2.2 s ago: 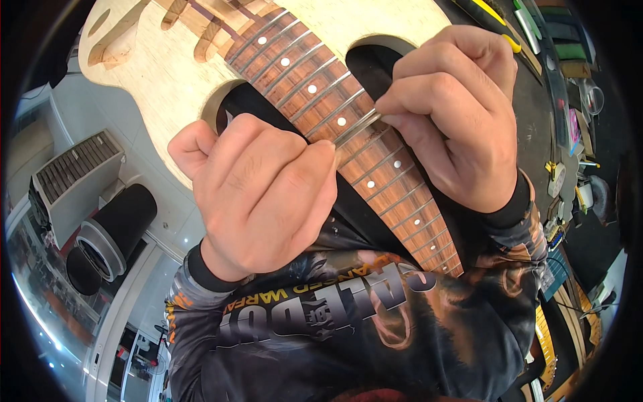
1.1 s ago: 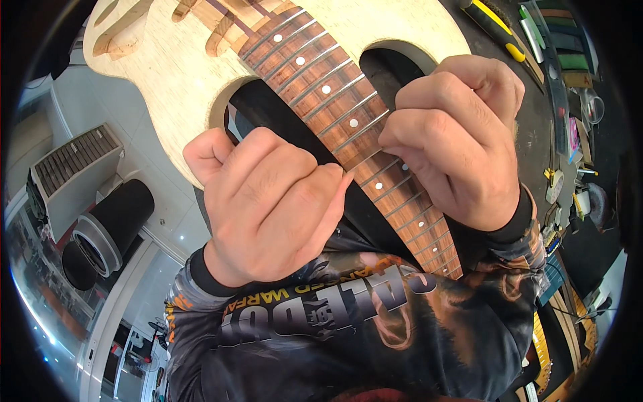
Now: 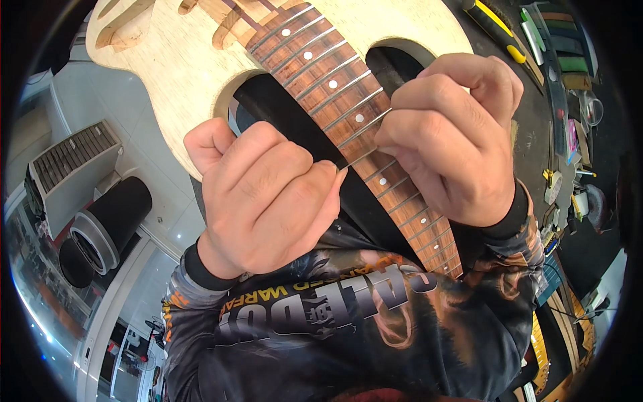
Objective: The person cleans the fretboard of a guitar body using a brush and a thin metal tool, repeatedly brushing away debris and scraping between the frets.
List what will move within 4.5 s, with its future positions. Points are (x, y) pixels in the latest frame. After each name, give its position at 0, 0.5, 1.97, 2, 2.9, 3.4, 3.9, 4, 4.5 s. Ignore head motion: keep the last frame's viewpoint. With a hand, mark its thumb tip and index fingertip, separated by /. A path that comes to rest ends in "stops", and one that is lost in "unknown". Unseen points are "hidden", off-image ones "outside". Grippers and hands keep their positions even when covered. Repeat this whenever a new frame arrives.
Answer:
thin metal scraper blade: (361, 158) (357, 143) (356, 152) (357, 155) (355, 161) (387, 148) (369, 135) (375, 158) (369, 134)
left hand: (316, 165)/(326, 160) (316, 163)/(323, 158) (326, 179)/(318, 166) (326, 181)/(318, 169) (321, 188)/(314, 177) (335, 184)/(331, 173) (328, 161)/(335, 151) (328, 173)/(337, 163) (321, 153)/(341, 143)
right hand: (395, 138)/(387, 125) (393, 131)/(387, 117) (394, 131)/(387, 117) (396, 137)/(387, 123) (393, 140)/(379, 127) (423, 126)/(421, 94) (409, 121)/(404, 106) (411, 132)/(409, 116) (405, 123)/(405, 108)

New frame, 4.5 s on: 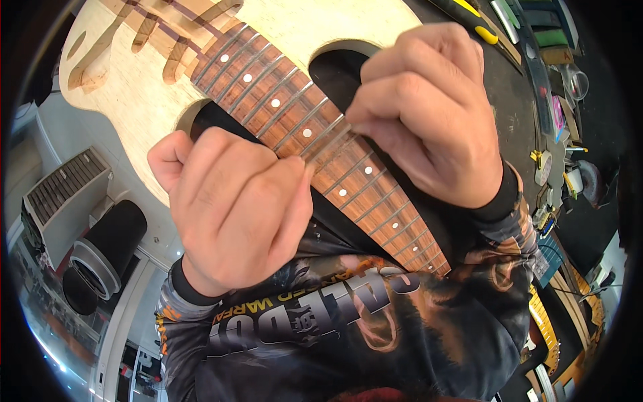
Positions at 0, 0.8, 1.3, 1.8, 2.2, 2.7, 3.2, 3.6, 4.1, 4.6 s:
thin metal scraper blade: (329, 144) (329, 140) (309, 158) (309, 162) (312, 172) (309, 178) (333, 147) (335, 130) (331, 134) (329, 124)
left hand: (286, 167)/(298, 158) (289, 161)/(300, 157) (277, 173)/(284, 167) (281, 181)/(280, 178) (282, 187)/(279, 183) (279, 192)/(277, 189) (287, 178)/(288, 173) (295, 158)/(308, 144) (295, 152)/(307, 149) (295, 143)/(307, 139)
right hand: (368, 125)/(361, 112) (372, 122)/(367, 106) (344, 141)/(328, 125) (344, 148)/(334, 133) (347, 154)/(333, 141) (347, 161)/(329, 147) (381, 117)/(359, 100) (372, 112)/(361, 96) (368, 121)/(367, 107) (363, 110)/(362, 95)

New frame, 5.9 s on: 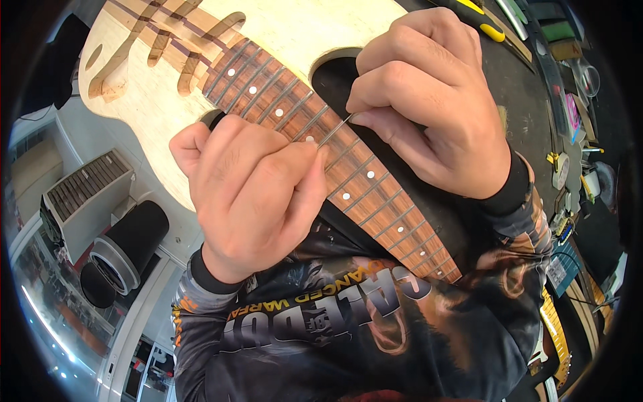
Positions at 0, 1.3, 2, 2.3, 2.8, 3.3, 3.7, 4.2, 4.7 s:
thin metal scraper blade: (335, 131) (340, 174) (324, 170) (320, 168) (324, 183) (473, 63) (538, 164) (514, 157) (506, 156)
wide paintbrush with yellow handle: (501, 120) (501, 120) (501, 120) (501, 120) (501, 120) (501, 120) (470, 135) (237, 104) (150, 179)
left hand: (305, 154)/(315, 150) (306, 187)/(309, 177) (297, 190)/(298, 183) (294, 188)/(294, 182) (299, 190)/(295, 196) (450, 193)/(460, 189) (483, 168)/(487, 160) (507, 219)/(430, 130) (165, 183)/(160, 145)
right hand: (376, 124)/(368, 107) (373, 152)/(363, 136) (361, 155)/(350, 143) (357, 153)/(345, 141) (351, 156)/(343, 149) (509, 91)/(516, 86) (544, 181)/(540, 180) (521, 167)/(517, 166) (516, 174)/(513, 174)

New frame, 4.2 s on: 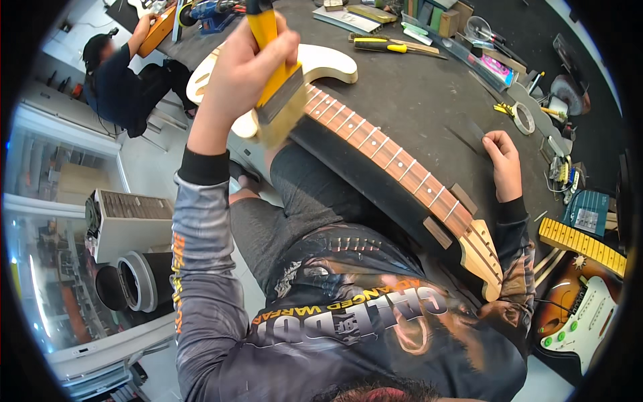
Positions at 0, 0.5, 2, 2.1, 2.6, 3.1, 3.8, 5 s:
thin metal scraper blade: (476, 132) (467, 131) (469, 136) (468, 136) (471, 133) (462, 123) (462, 123) (391, 41)
wide paintbrush with yellow handle: (275, 78) (232, 105) (250, 68) (267, 78) (415, 200) (278, 85) (271, 99) (252, 250)
left hand: (296, 31)/(293, 35) (255, 67)/(254, 68) (257, 26)/(267, 37) (259, 31)/(267, 39) (424, 184)/(422, 175) (296, 63)/(301, 65) (279, 60)/(278, 70) (265, 235)/(253, 243)
right hand: (485, 135)/(484, 138) (481, 139)/(482, 144) (483, 143)/(485, 147) (483, 143)/(484, 147) (485, 141)/(486, 144) (478, 132)/(479, 134) (477, 130)/(478, 132) (398, 60)/(387, 57)

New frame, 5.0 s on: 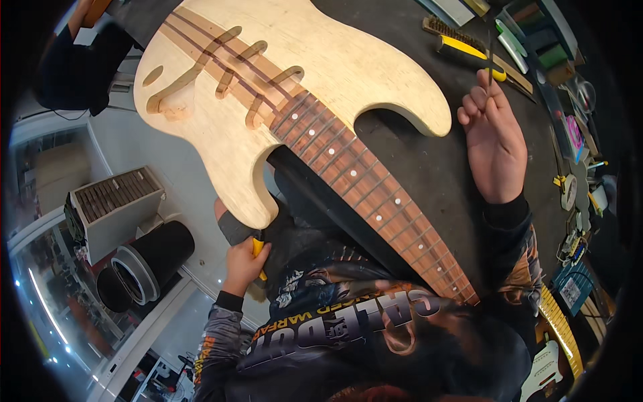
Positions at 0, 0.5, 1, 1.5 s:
thin metal scraper blade: (490, 58) (500, 75) (499, 74) (496, 68)
wide paintbrush with yellow handle: (258, 263) (257, 264) (258, 269) (194, 274)
left hand: (269, 241)/(256, 247) (267, 244)/(255, 249) (266, 248)/(254, 256) (91, 266)/(141, 241)

